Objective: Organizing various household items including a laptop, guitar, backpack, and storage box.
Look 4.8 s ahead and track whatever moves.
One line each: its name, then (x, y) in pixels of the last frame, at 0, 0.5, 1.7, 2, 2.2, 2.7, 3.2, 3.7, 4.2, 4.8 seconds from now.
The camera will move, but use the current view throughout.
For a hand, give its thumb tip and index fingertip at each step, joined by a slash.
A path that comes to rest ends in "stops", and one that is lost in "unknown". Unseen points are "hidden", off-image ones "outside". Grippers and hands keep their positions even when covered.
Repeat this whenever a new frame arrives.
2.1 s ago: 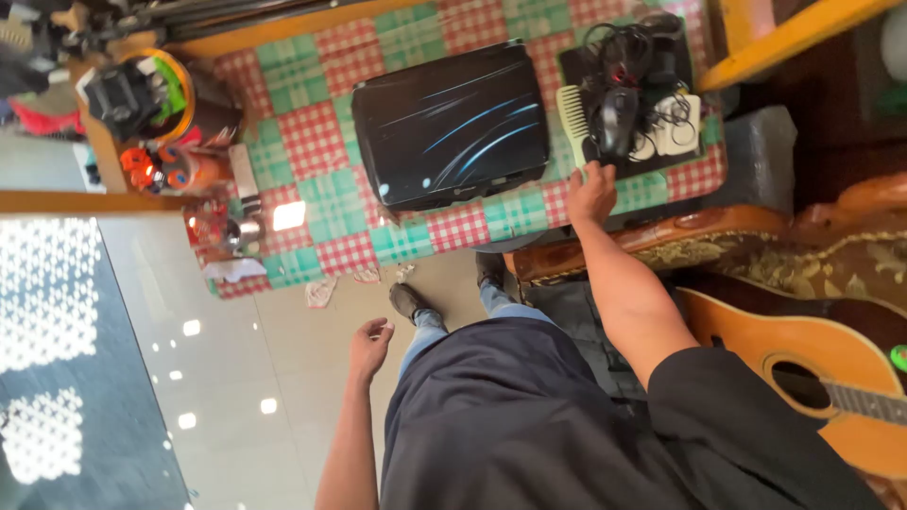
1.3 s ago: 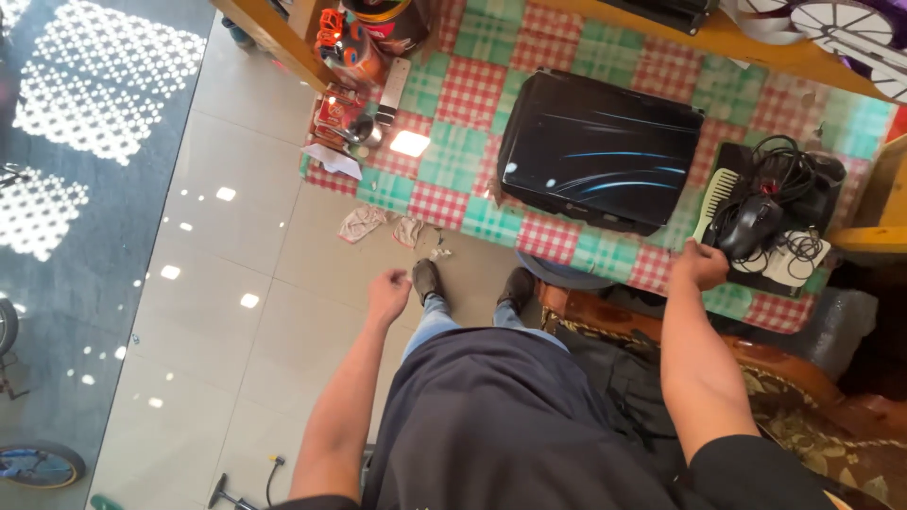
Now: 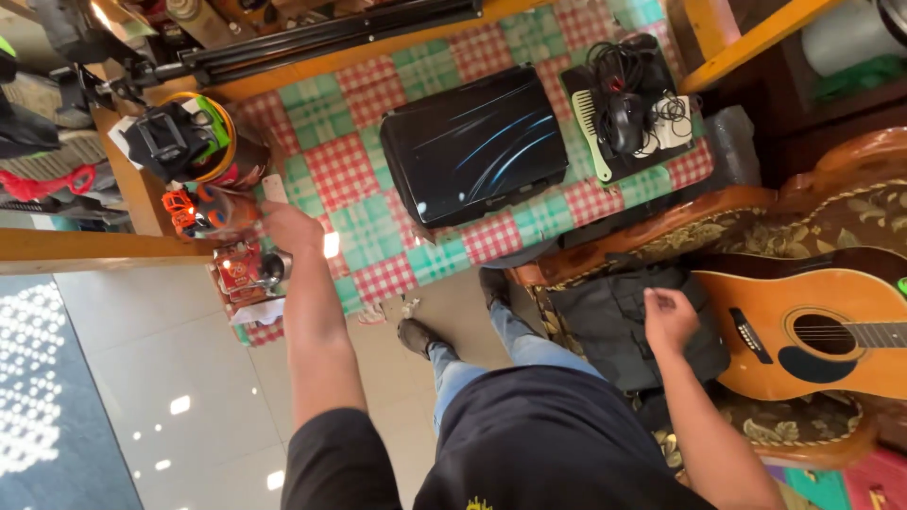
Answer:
paintbrush with pale handle: (276, 194) (492, 195) (566, 47) (576, 51) (574, 61) (584, 73) stops
small metal cup: (274, 266) (274, 266) (274, 266) (274, 266) (274, 266) (274, 266) (274, 266) (274, 266) (274, 248) (263, 216)
left hand: (294, 217)/(264, 208) (503, 219)/(487, 205) (567, 70)/(559, 58) (597, 71)/(574, 61) (596, 81)/(569, 80) (594, 85)/(573, 80) (432, 257)/(421, 254) (348, 302)/(318, 293) (287, 242)/(243, 260) (280, 219)/(229, 220)
right hand: (648, 288)/(656, 290) (552, 253)/(563, 231) (691, 267)/(697, 261) (691, 264)/(696, 261) (686, 251)/(691, 248) (671, 250)/(675, 247) (578, 226)/(578, 217) (510, 259)/(512, 250) (533, 286)/(538, 279) (509, 262)/(514, 256)

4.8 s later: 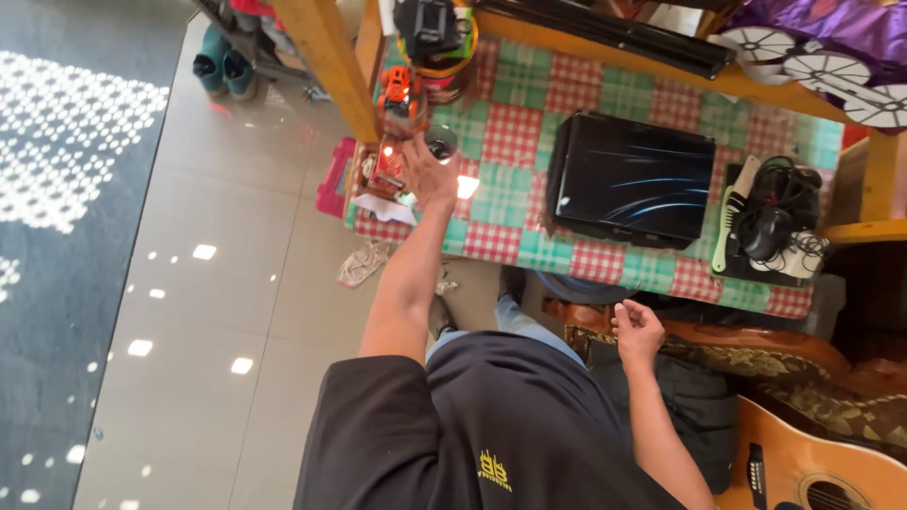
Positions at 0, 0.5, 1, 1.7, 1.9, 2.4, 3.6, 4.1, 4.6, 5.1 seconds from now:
small metal cup: (439, 143) (439, 124) (439, 116) (436, 107) stops
left hand: (458, 154)/(420, 130) (459, 134)/(418, 112) (458, 127)/(418, 107) (456, 181)/(424, 172) (450, 178)/(420, 165) (445, 172)/(419, 163) (446, 178)/(438, 177) (370, 139)/(366, 137) (372, 135)/(372, 126) (370, 138)/(368, 126)
right hand: (620, 302)/(624, 299) (643, 318)/(647, 315) (642, 310)/(645, 307) (635, 305)/(638, 302) (636, 304)/(640, 300) (636, 303)/(640, 299) (629, 294)/(633, 291) (622, 291)/(626, 288) (616, 293)/(620, 291) (611, 286)/(616, 284)

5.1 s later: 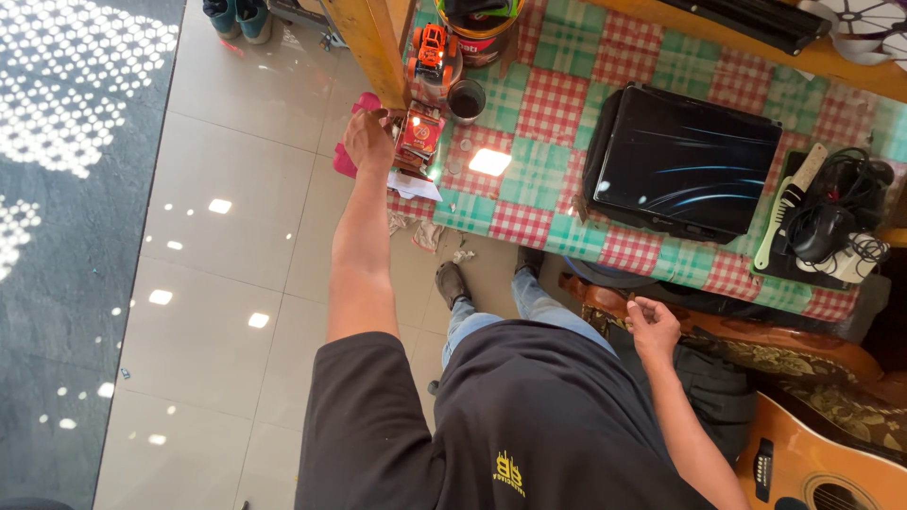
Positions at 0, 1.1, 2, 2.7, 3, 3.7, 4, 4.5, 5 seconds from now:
left hand: (385, 125)/(384, 112) (458, 172)/(449, 167) (458, 146)/(452, 145) (453, 151)/(451, 154) (452, 155)/(443, 149) (455, 138)/(447, 138) (459, 147)/(454, 145) (455, 160)/(447, 155) (457, 155)/(442, 150)

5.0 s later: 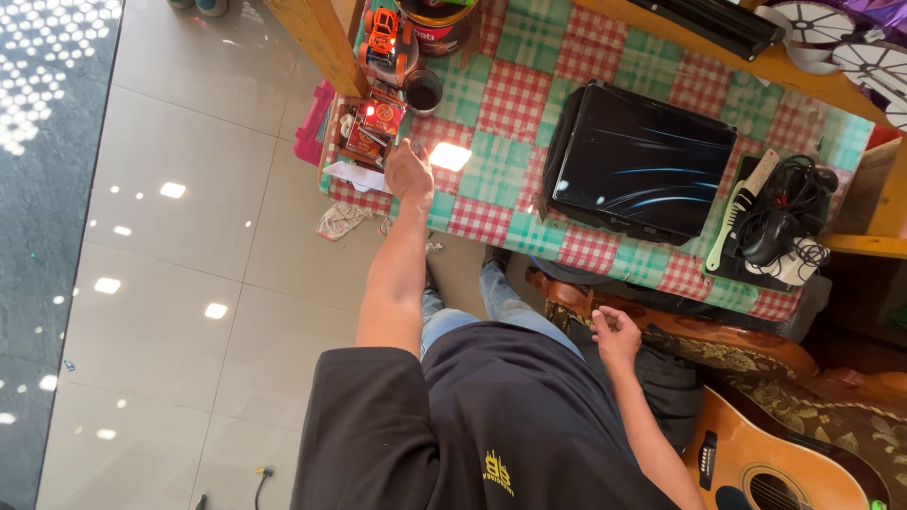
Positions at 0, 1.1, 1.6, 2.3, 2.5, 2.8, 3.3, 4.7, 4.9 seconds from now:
folded white paper: (356, 176) (375, 188) (375, 196) (368, 183) (371, 173) stops
left hand: (423, 146)/(408, 141) (384, 192)/(377, 205) (377, 203)/(378, 209) (376, 201)/(372, 206) (409, 220)/(395, 209) (406, 219)/(404, 212) (407, 211)/(408, 210) (376, 375)/(377, 372) (384, 380)/(388, 367)
right hand: (596, 310)/(599, 307) (595, 307)/(598, 303) (601, 302)/(603, 297) (592, 302)/(596, 297) (587, 299)/(590, 295) (580, 302)/(583, 298) (579, 308)/(583, 304) (521, 476)/(521, 475) (528, 498)/(528, 496)

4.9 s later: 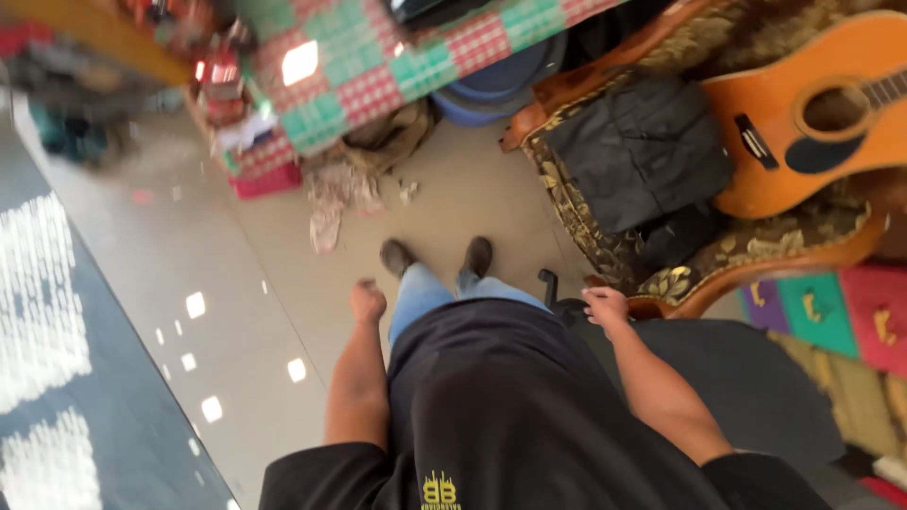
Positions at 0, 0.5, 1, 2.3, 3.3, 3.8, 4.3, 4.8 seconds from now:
black backpack: (641, 153) (641, 153) (641, 153) (674, 120) (708, 97) (674, 108) (678, 112) (670, 117)
acoustic guitar: (832, 111) (832, 111) (832, 111) (832, 111) (832, 111) (832, 111) (835, 120) (839, 131)
left hand: (374, 284)/(372, 273) (393, 235)/(393, 241) (449, 187)/(457, 187) (641, 80)/(628, 79) (630, 83)/(626, 82) (630, 77)/(619, 77) (659, 94)/(645, 111) (651, 92)/(639, 121)
right hand: (582, 292)/(584, 292) (560, 324)/(562, 326) (578, 311)/(577, 314) (689, 173)/(689, 178) (762, 55)/(796, 47) (795, 52)/(836, 47) unknown

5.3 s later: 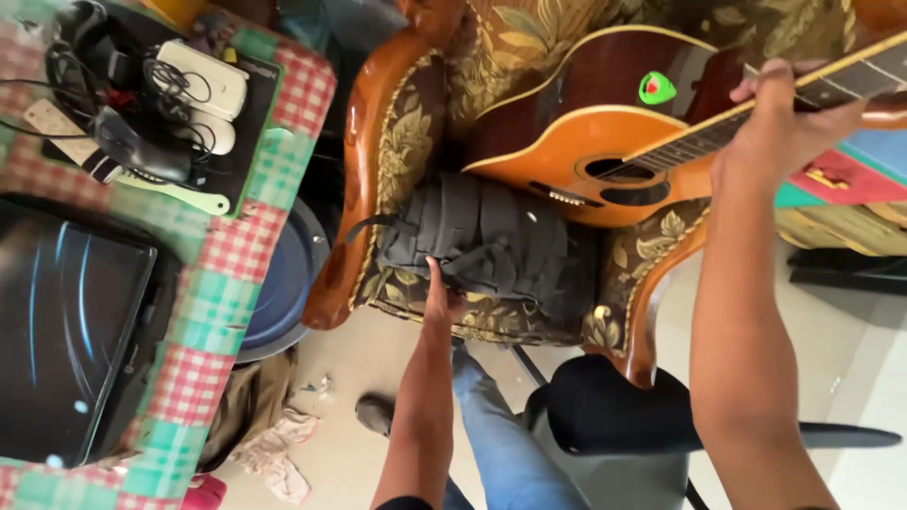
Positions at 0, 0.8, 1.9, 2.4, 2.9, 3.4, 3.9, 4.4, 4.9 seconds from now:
black backpack: (479, 238) (490, 196) hidden hidden hidden hidden hidden hidden hidden
acoustic guitar: (621, 170) (644, 113) hidden hidden hidden hidden hidden hidden hidden
crumpled white paper scraps: (320, 385) (320, 385) (320, 385) (373, 377) (372, 363) (358, 354) hidden hidden hidden
left hand: (426, 249)/(461, 256) (430, 229)/(443, 246) (352, 449)/(336, 449) (363, 385)/(357, 367) (369, 362)/(366, 355) (360, 354)/(360, 350) (346, 348)/(356, 347) (355, 364)/(357, 365) (328, 389)/(341, 389)
right hand: (784, 61)/(840, 50) (804, 14)/(835, 1) (400, 429)/(382, 400) (379, 385)/(364, 367) (376, 366)/(371, 362) (351, 362)/(357, 357) (355, 368)/(351, 367) (353, 354)/(353, 350) (302, 334)/(294, 311)

